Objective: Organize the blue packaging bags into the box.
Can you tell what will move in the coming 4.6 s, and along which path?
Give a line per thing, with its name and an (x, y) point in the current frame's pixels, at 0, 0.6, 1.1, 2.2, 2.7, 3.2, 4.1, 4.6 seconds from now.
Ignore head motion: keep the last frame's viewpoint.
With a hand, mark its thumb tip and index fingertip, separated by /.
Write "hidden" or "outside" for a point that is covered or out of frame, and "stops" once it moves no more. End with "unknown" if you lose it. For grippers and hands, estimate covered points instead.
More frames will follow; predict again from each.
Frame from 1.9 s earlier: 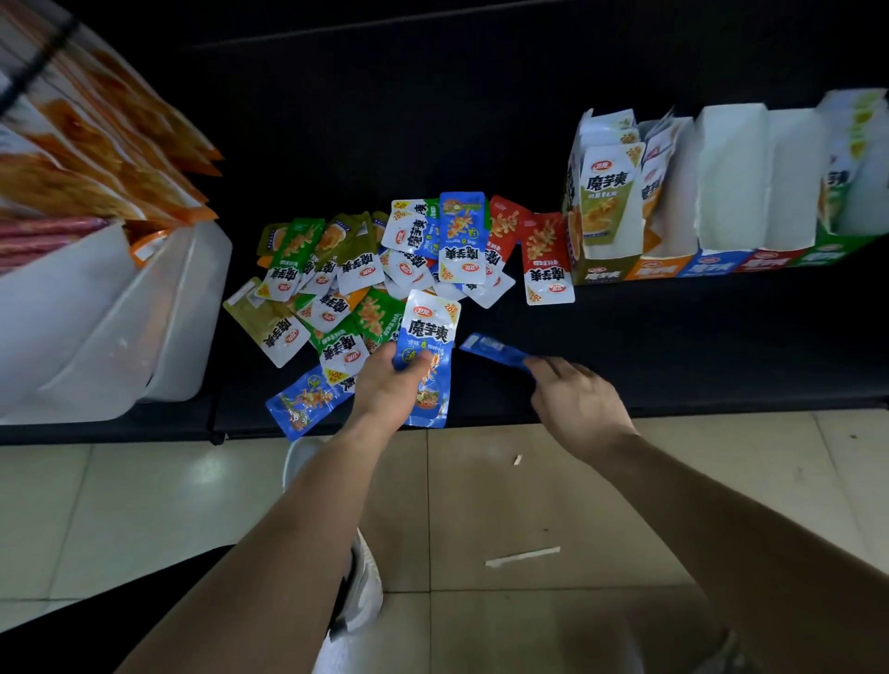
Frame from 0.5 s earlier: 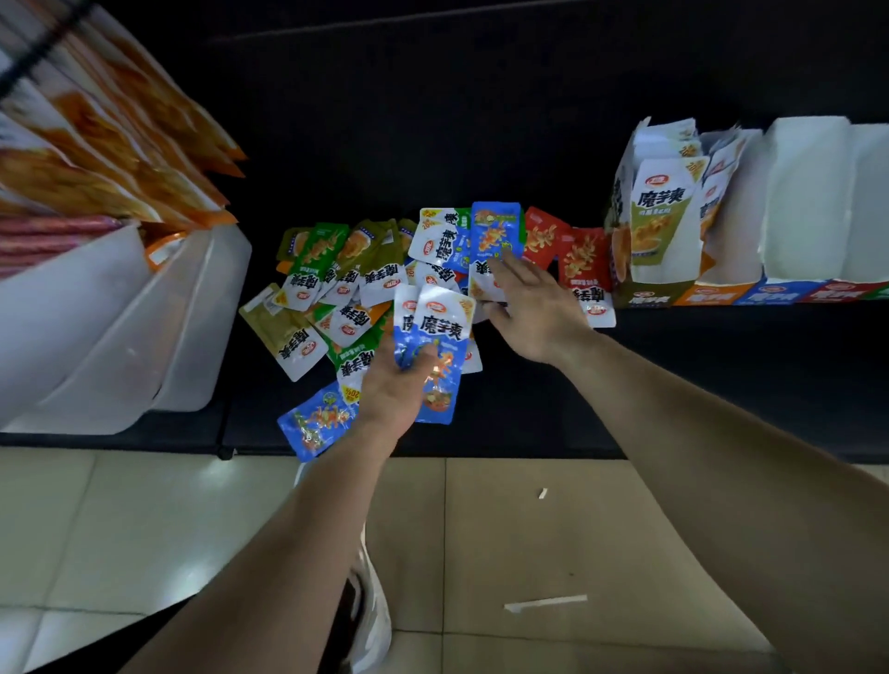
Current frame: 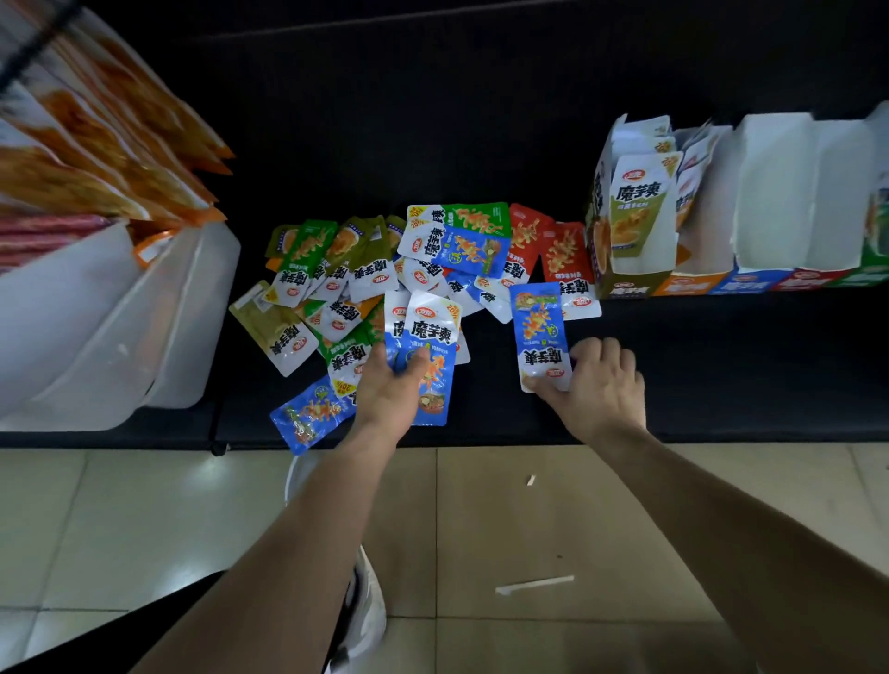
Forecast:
bunch of blue snack packets: (414, 354) (436, 345) (445, 352) (435, 362) (448, 371) (255, 413) (318, 408) (471, 396)
blue snack packet: (432, 357) (451, 347) hidden hidden hidden hidden hidden hidden
blue snack packet: (539, 336) (553, 377) (472, 367) (440, 359) hidden hidden hidden hidden
blue snack packet: (456, 249) (456, 249) (456, 249) (531, 349) (491, 379) (254, 416) (313, 413) hidden
blue snack packet: (318, 410) (318, 410) (318, 410) (318, 410) (318, 410) (319, 409) (413, 425) (520, 400)
left hand: (420, 344)/(410, 343) (442, 335)/(423, 325) (471, 360)/(461, 345) (432, 345)/(425, 348) (457, 352)/(451, 353) (262, 403)/(248, 402) (327, 395)/(312, 397) (495, 392)/(488, 373)
right hand: (530, 378)/(578, 361) (581, 374)/(582, 373) (466, 326)/(493, 330) (531, 353)/(549, 339) (484, 389)/(502, 393) (345, 434)/(328, 397) (410, 434)/(438, 399) (510, 408)/(507, 385)

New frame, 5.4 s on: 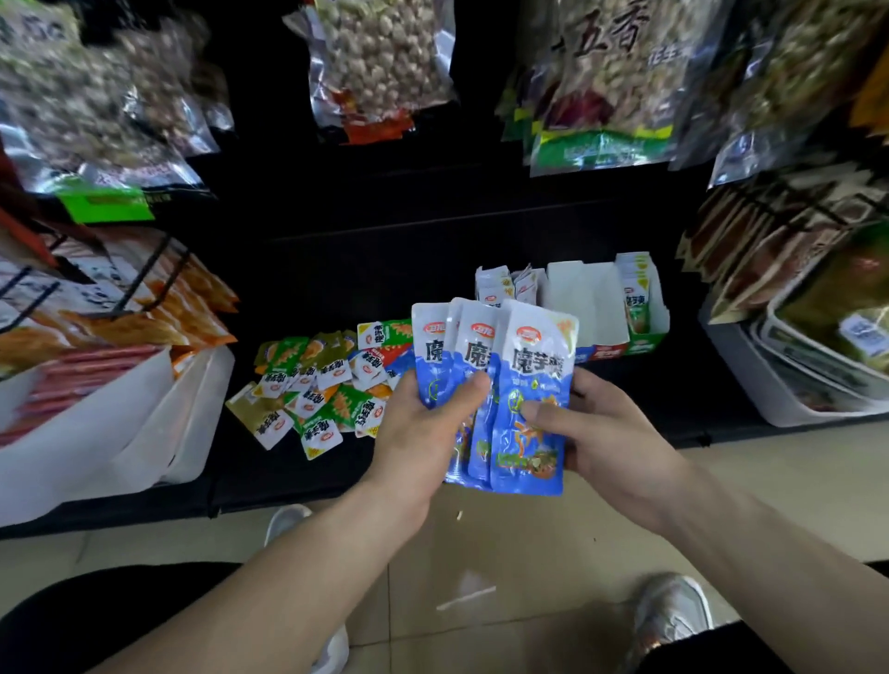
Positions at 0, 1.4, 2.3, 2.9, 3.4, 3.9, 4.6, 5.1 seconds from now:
bunch of blue snack packets: (486, 395) (476, 374) (497, 370) (559, 406) (556, 318) (586, 278) (593, 281) (585, 280)
blue snack packet: (532, 397) (527, 371) (524, 368) hidden hidden hidden hidden hidden
left hand: (484, 378)/(476, 365) (457, 373)/(461, 362) (491, 358)/(483, 345) (577, 417)/(572, 378) (567, 330)/(553, 315) (584, 299)/(567, 278) stops
right hand: (521, 413)/(514, 381) (517, 378)/(504, 367) (513, 373)/(503, 356) (565, 399)/(539, 403) (627, 340)/(621, 351) (598, 319)/(590, 298) (603, 313)/(594, 303) (591, 315)/(585, 296)

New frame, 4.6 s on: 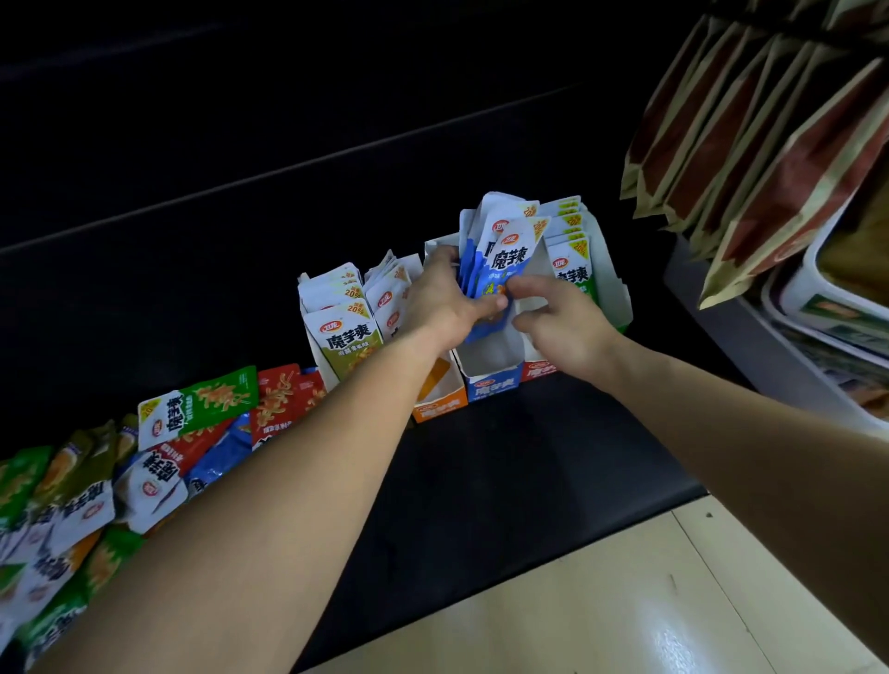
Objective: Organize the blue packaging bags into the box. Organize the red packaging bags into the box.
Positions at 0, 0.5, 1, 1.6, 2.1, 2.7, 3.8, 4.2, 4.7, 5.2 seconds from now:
bunch of blue snack packets: (496, 264) (483, 264) (471, 288) (459, 288) stops
red snack packet: (275, 400) (275, 400) (275, 400) (275, 400) (275, 400) (300, 460) (278, 583) (117, 562) outside outside
red snack packet: (310, 391) (310, 391) (310, 391) (310, 391) (310, 391) (320, 429) (393, 506) (268, 546) outside outside
left hand: (505, 299)/(466, 258) (497, 295)/(458, 255) (454, 300)/(437, 238) (360, 415)/(355, 385) (178, 590)/(170, 547) (307, 559)/(311, 492) (310, 604)/(266, 559) (10, 603)/(32, 535) outside outside
right hand: (521, 316)/(502, 304) (503, 324)/(491, 290) (492, 331)/(478, 305) (417, 395)/(411, 383) (279, 634)/(277, 550) (346, 550)/(335, 472) (421, 532)/(424, 501) (272, 571)/(260, 518) outside (142, 541)/(131, 471)

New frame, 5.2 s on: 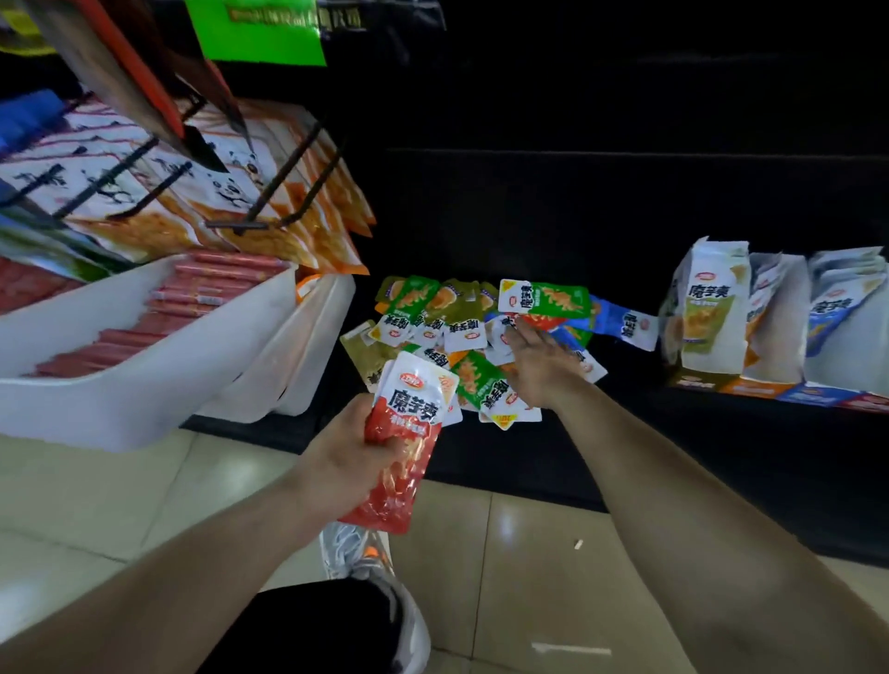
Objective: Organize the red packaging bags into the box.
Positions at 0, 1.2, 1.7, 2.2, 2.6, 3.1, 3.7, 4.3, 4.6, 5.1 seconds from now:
red snack packet: (392, 442) (433, 438) hidden hidden hidden hidden hidden hidden hidden hidden
red snack packet: (403, 441) (439, 434) hidden hidden hidden hidden hidden hidden hidden hidden
red snack packet: (529, 328) (493, 418) (360, 437) (361, 432) (373, 415) (486, 406) (864, 387) outside outside outside
green snack packet: (486, 385) hidden (475, 388) (504, 418) (503, 423) (578, 483) stops
left hand: (399, 438)/(397, 421) (448, 423)/(450, 404) (374, 421)/(359, 413) (373, 417)/(359, 408) (383, 399)/(371, 390) (500, 392)/(476, 368) outside/(847, 356) outside outside outside
right hand: (511, 370)/(510, 323) (498, 405)/(507, 398) (476, 441)/(477, 394) (491, 423)/(488, 375) (473, 401)/(480, 357) (609, 440)/(607, 396) outside outside outside outside

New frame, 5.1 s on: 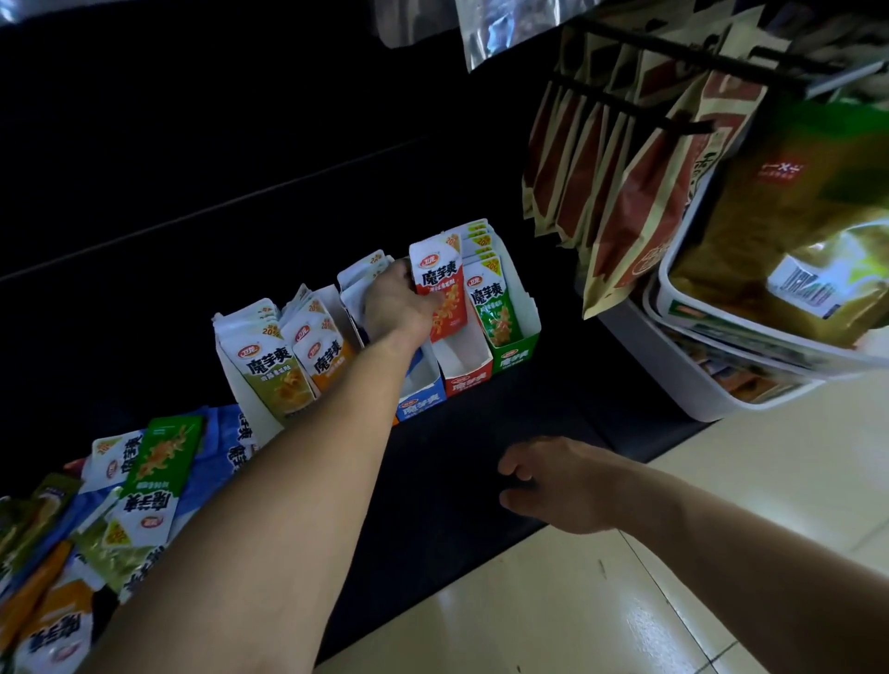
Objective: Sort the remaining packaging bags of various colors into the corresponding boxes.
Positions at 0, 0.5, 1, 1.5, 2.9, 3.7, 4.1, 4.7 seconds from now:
red snack packet: (440, 285) (430, 308) stops
green snack packet: outside outside outside (183, 673) outside hidden hidden hidden
green snack packet: (154, 479) (154, 479) (154, 479) (154, 479) (186, 512) outside outside outside
left hand: (442, 290)/(422, 271) (400, 295)/(385, 258) outside outside outside outside outside outside
right hand: (500, 491)/(496, 462) (476, 473)/(479, 444) (166, 635)/(209, 565) outside/(227, 604) (151, 559)/(141, 529) outside outside outside

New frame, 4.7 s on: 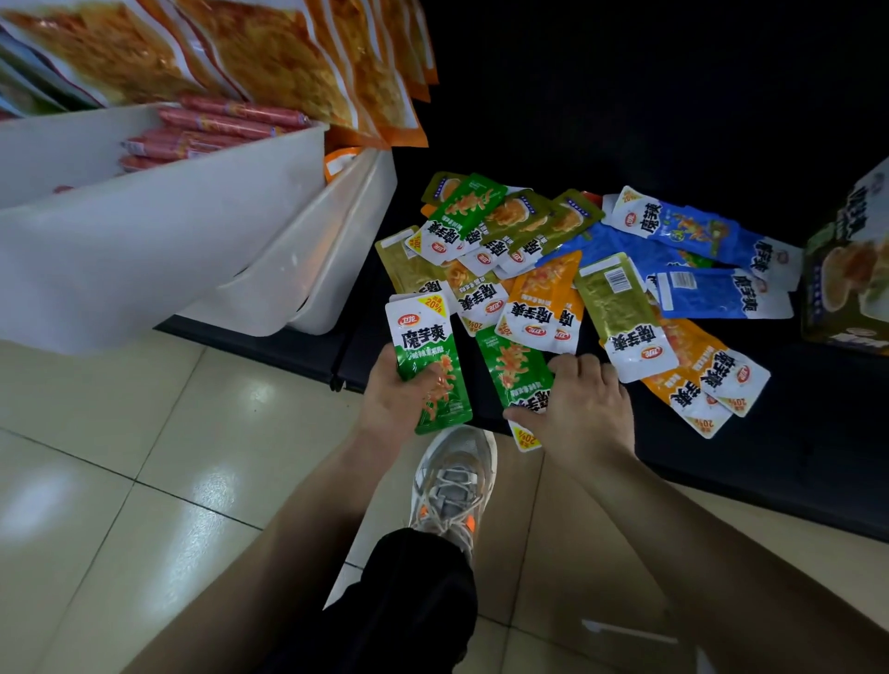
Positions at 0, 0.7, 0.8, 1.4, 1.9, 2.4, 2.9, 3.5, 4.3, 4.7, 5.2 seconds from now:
green snack packet: (429, 361) (458, 342) (462, 319) hidden hidden hidden hidden hidden hidden hidden hidden
green snack packet: (518, 385) (505, 368) (490, 357) (390, 321) (417, 332) (453, 293) hidden hidden hidden hidden hidden
green snack packet: (457, 218) (457, 218) (457, 218) (478, 251) (530, 287) (616, 311) outside outside outside outside outside
left hand: (437, 365)/(426, 351) (463, 352)/(469, 332) (467, 331)/(475, 331) (378, 310)/(376, 304) (411, 322)/(405, 319) (445, 277)/(446, 275) unknown
right hand: (505, 414)/(556, 369) (504, 335)/(505, 305) (485, 325)/(499, 295) (450, 307)/(458, 269) (509, 336)/(571, 288) (625, 291)/(644, 245) unknown

